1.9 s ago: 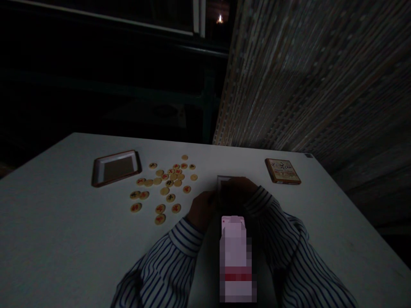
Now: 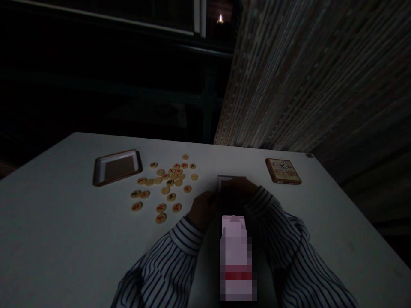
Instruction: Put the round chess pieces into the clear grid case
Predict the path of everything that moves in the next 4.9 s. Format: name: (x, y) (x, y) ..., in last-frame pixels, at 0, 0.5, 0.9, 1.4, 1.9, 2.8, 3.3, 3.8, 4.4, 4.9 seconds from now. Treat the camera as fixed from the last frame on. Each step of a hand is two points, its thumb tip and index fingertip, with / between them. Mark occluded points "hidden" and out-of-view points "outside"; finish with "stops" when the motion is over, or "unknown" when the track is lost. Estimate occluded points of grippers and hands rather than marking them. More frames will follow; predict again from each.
left hand: (220, 198)/(222, 194) (220, 197)/(223, 194) (221, 197)/(224, 194) (219, 203)/(221, 196) (222, 206)/(225, 198) (223, 205)/(227, 199) (224, 205)/(228, 200) (223, 205)/(228, 199) (223, 205)/(227, 201) (220, 204)/(221, 199)

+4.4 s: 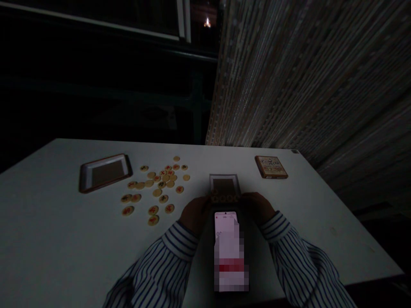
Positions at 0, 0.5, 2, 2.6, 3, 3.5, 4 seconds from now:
left hand: (215, 203)/(219, 199) (212, 202)/(214, 198) (164, 196)/(168, 197) (185, 226)/(187, 219) (188, 228)/(191, 221) stops
right hand: (243, 205)/(238, 200) (247, 197)/(245, 192) (249, 196)/(245, 194) (247, 201)/(242, 198) stops

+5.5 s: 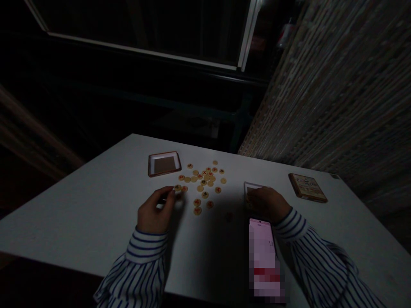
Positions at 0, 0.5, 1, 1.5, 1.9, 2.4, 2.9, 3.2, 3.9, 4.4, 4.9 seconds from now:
round wooden chess piece: (223, 181) (223, 181) (222, 181) (221, 181) (217, 179) (212, 181) (212, 180) (212, 179) (218, 180) (238, 184) (253, 183)
left hand: (175, 193)/(174, 189) (201, 174)/(201, 170) (205, 185)/(207, 181) (207, 187)/(209, 183) (211, 187)/(212, 182) (214, 184)/(215, 178) (213, 183)/(214, 177) (213, 183)/(213, 177) (222, 186)/(217, 178) (242, 190)/(236, 181) (256, 189)/(251, 181)
right hand: (252, 201)/(248, 196) (235, 200)/(231, 195) (226, 188)/(221, 179) (223, 183)/(220, 182) (217, 182)/(215, 180) (213, 179)/(211, 180) (214, 177)/(214, 179) (217, 177)/(217, 176) (240, 173)/(237, 173) (254, 181)/(250, 180) (259, 185)/(255, 185)

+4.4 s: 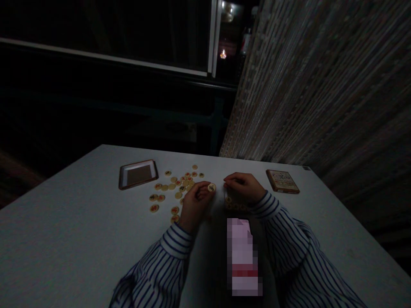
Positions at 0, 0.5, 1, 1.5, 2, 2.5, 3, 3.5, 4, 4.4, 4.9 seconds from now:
round wooden chess piece: (211, 187) (228, 184) (230, 186) (227, 187) stops
left hand: (215, 193)/(211, 185) (230, 190)/(226, 183) (230, 193)/(228, 186) (225, 191)/(226, 188) (222, 189)/(222, 187) (223, 189)/(223, 187) (224, 190)/(224, 188) (225, 191)/(225, 189) (222, 190)/(221, 188) (222, 190)/(220, 187) (224, 191)/(224, 188)
right hand: (226, 183)/(224, 182) (232, 186)/(230, 186) (232, 188)/(229, 186) (231, 190)/(228, 189) (229, 190)/(226, 188) (229, 191)/(227, 188) (229, 191)/(226, 189) (229, 193)/(226, 191) (231, 189)/(227, 187) stops

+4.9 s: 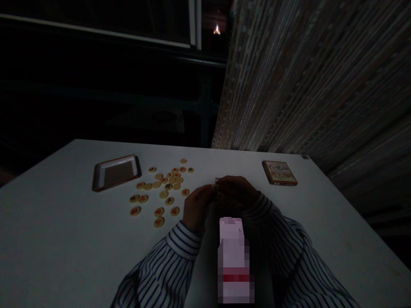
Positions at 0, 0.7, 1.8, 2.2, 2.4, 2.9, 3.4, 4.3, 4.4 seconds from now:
left hand: (213, 190)/(214, 186) (214, 189)/(212, 185) (211, 190)/(211, 186) (212, 189)/(213, 186) (213, 190)/(214, 188) (216, 199)/(217, 192) (217, 200)/(218, 194) stops
right hand: (219, 188)/(216, 186) (219, 188)/(217, 187) (214, 193)/(213, 191) (215, 195)/(215, 190) (219, 192)/(220, 188) (229, 193)/(228, 189) (230, 198)/(230, 195) stops

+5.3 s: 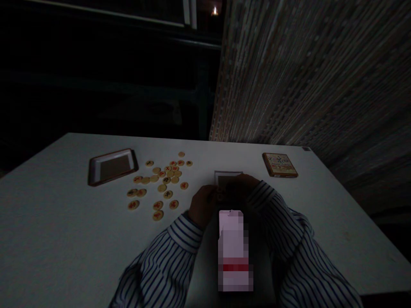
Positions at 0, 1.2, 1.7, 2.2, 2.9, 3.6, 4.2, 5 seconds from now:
left hand: (217, 193)/(219, 188) (217, 194)/(219, 188) (217, 193)/(218, 188) (216, 194)/(218, 188) (215, 191)/(216, 188) (160, 176)/(161, 171) (156, 186)/(162, 179) (158, 186)/(162, 179)
right hand: (231, 191)/(230, 191) (231, 191)/(230, 191) (231, 191)/(230, 191) (232, 190)/(232, 188) (234, 182)/(234, 180) (215, 177)/(214, 176) (178, 184)/(182, 180) (173, 185)/(177, 182)

